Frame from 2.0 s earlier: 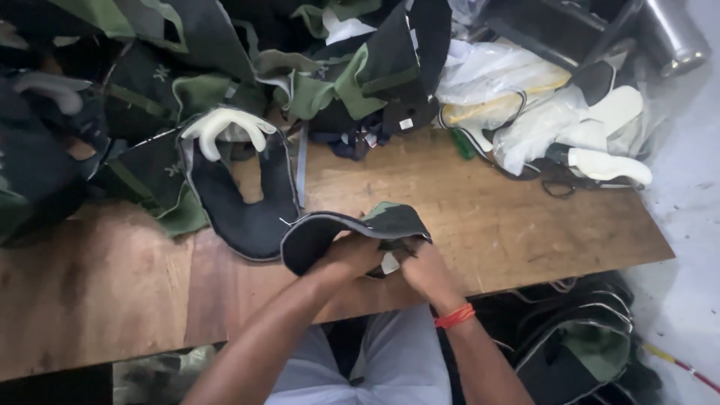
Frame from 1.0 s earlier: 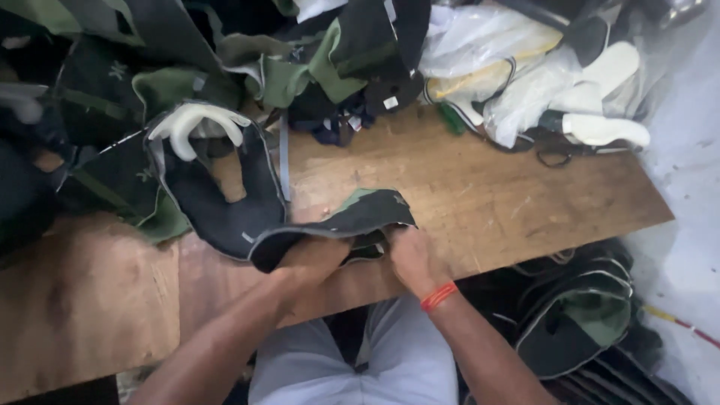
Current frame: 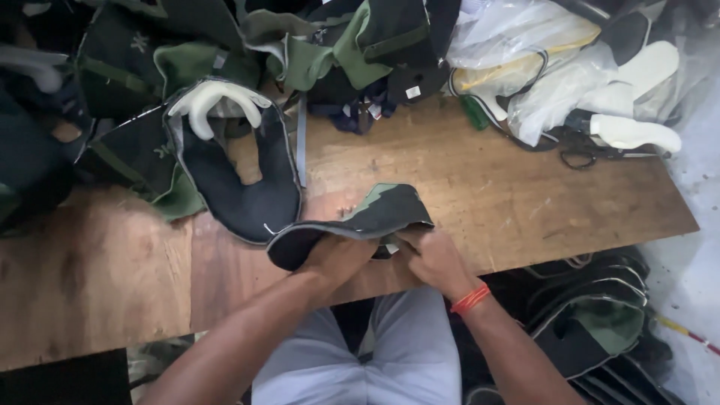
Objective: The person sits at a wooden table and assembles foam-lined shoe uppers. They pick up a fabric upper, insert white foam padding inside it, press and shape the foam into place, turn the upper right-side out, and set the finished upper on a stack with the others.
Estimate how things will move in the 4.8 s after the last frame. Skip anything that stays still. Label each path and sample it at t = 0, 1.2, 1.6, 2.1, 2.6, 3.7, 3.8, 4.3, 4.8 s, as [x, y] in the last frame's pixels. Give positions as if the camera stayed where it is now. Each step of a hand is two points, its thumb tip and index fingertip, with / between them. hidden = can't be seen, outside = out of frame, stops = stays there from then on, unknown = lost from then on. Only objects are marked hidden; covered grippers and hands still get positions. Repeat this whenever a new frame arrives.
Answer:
black and green shoe upper: [358, 223] [362, 227] [367, 228] [360, 222] [360, 223] [366, 219] [364, 223] [357, 208] [360, 210]
left hand: [369, 237]/[372, 220] [365, 235]/[374, 222] [367, 237]/[372, 205] [366, 235]/[370, 218] [372, 275]/[376, 249] [369, 258]/[380, 238] [371, 253]/[380, 235] [371, 236]/[381, 203] [373, 228]/[378, 206]
right hand: [399, 247]/[396, 234] [409, 253]/[398, 241] [395, 275]/[400, 237] [398, 270]/[387, 232] [395, 241]/[392, 238] [411, 248]/[410, 222] [410, 249]/[407, 225] [402, 232]/[400, 226] [410, 235]/[401, 221]

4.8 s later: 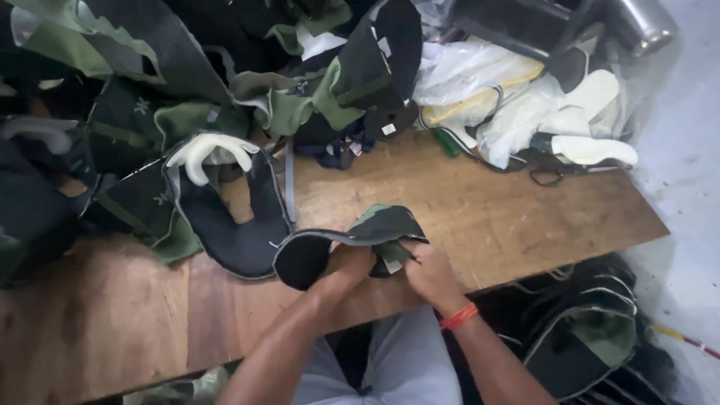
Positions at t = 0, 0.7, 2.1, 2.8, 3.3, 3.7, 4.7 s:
black and green shoe upper: [354, 236] [344, 244] [346, 253] [336, 244] [338, 242] [324, 239] [376, 235]
left hand: [369, 253]/[372, 232] [356, 246]/[356, 238] [348, 268]/[355, 249] [346, 270]/[343, 258] [358, 306]/[366, 279] [368, 284]/[367, 266] [343, 260]/[335, 221]
right hand: [402, 256]/[393, 243] [399, 276]/[385, 265] [378, 282]/[378, 267] [373, 280]/[365, 259] [375, 278]/[350, 259] [374, 217]/[365, 199] [374, 253]/[359, 225]

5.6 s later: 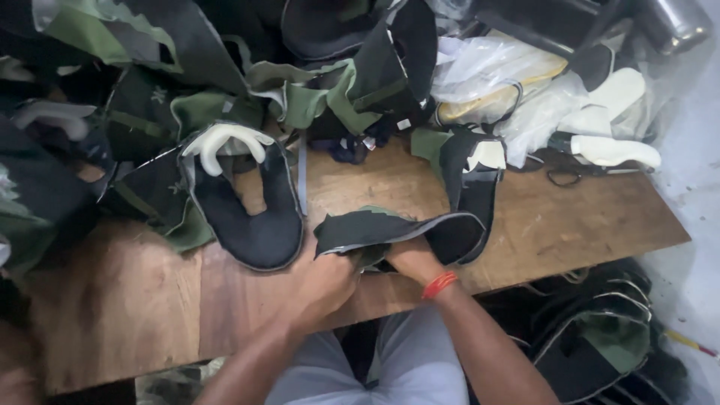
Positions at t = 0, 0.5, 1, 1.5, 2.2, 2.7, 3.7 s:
black and green shoe upper: [394, 234] [391, 235] [390, 238] [377, 239] [384, 238] [379, 242] [399, 242]
left hand: [351, 273]/[349, 269] [353, 263]/[357, 248] [359, 263]/[362, 248] [359, 272]/[367, 260] [358, 296]/[363, 270] [371, 285]/[359, 270] [388, 329]/[389, 299]
right hand: [383, 243]/[378, 227] [383, 237]/[382, 223] [378, 249]/[380, 228] [398, 254]/[385, 235] [400, 257]/[385, 234] [390, 272]/[383, 250] [321, 284]/[333, 259]

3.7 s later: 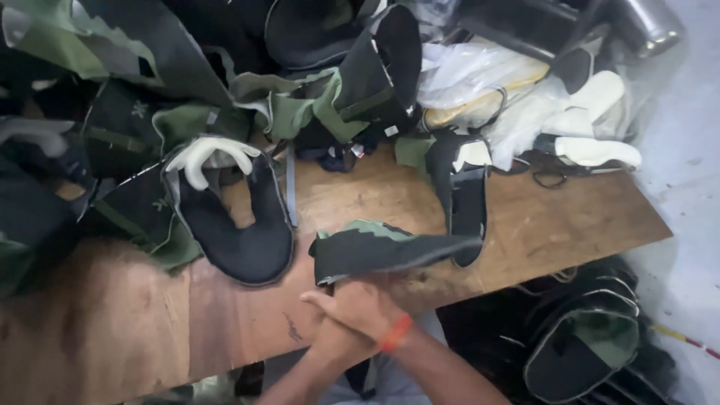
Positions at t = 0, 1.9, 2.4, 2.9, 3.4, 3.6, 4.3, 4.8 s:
black and green shoe upper: [385, 252] [636, 380] [583, 375] [590, 368] stops
black and green shoe upper: [459, 186] [459, 186] [459, 186] [429, 192] [411, 312] [405, 330] [416, 311] [544, 203]
right hand: [310, 296]/[322, 270] [592, 385]/[594, 377] [586, 373]/[620, 401] [535, 352]/[576, 336] [446, 318]/[457, 281] [440, 328]/[444, 292] [451, 319]/[466, 281] [549, 219]/[550, 210]

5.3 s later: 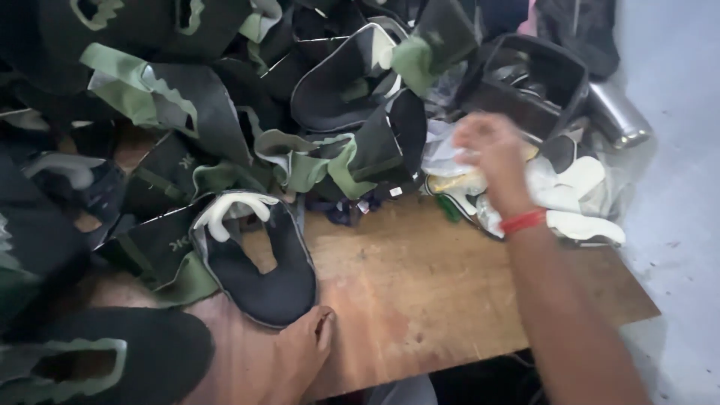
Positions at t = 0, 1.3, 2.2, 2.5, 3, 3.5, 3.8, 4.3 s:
black and green shoe upper: [382, 149] [403, 368] [400, 292] [369, 292] [390, 279] [396, 287] [396, 292] [389, 297]
left hand: [330, 317]/[330, 314] [359, 357]/[357, 301] [349, 342]/[357, 347] [394, 348]/[385, 298] [369, 320]/[374, 295] [377, 322]/[377, 319] [395, 342]/[388, 324] [407, 337]/[396, 321]
right hand: [472, 122]/[474, 118] [437, 364]/[446, 327] [423, 319]/[431, 316] [411, 328]/[415, 345] [410, 318]/[400, 291] [402, 318]/[408, 298] [405, 315]/[413, 302] [386, 323]/[386, 314]

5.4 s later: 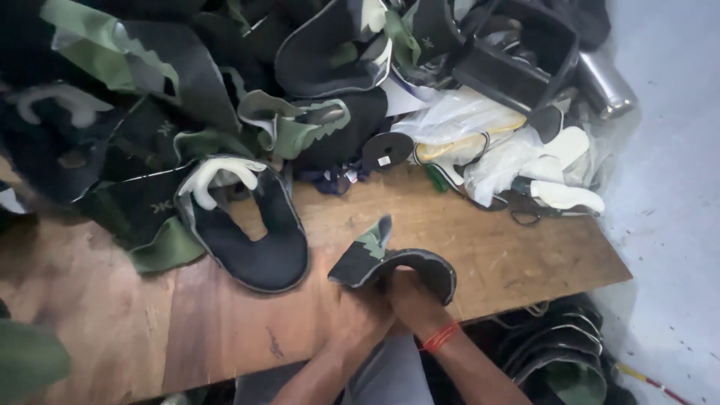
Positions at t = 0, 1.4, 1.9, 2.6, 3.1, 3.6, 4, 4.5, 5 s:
black and green shoe upper: [388, 264] [364, 251] [366, 265] [382, 262] [376, 277] [373, 262] [375, 267] [376, 273] [384, 266]
left hand: [393, 284]/[387, 258] [351, 273]/[352, 267] [351, 307]/[359, 280] [392, 274]/[386, 233] [359, 306]/[362, 289] [360, 292]/[366, 272] [371, 280]/[374, 274] [362, 300]/[371, 281] [375, 289]/[384, 273]
right hand: [390, 282]/[386, 279] [391, 308]/[378, 289] [379, 284]/[372, 265] [397, 298]/[399, 289] [391, 292]/[386, 272] [392, 295]/[391, 288] [391, 299]/[389, 282] [392, 301]/[389, 276] [396, 301]/[392, 282]

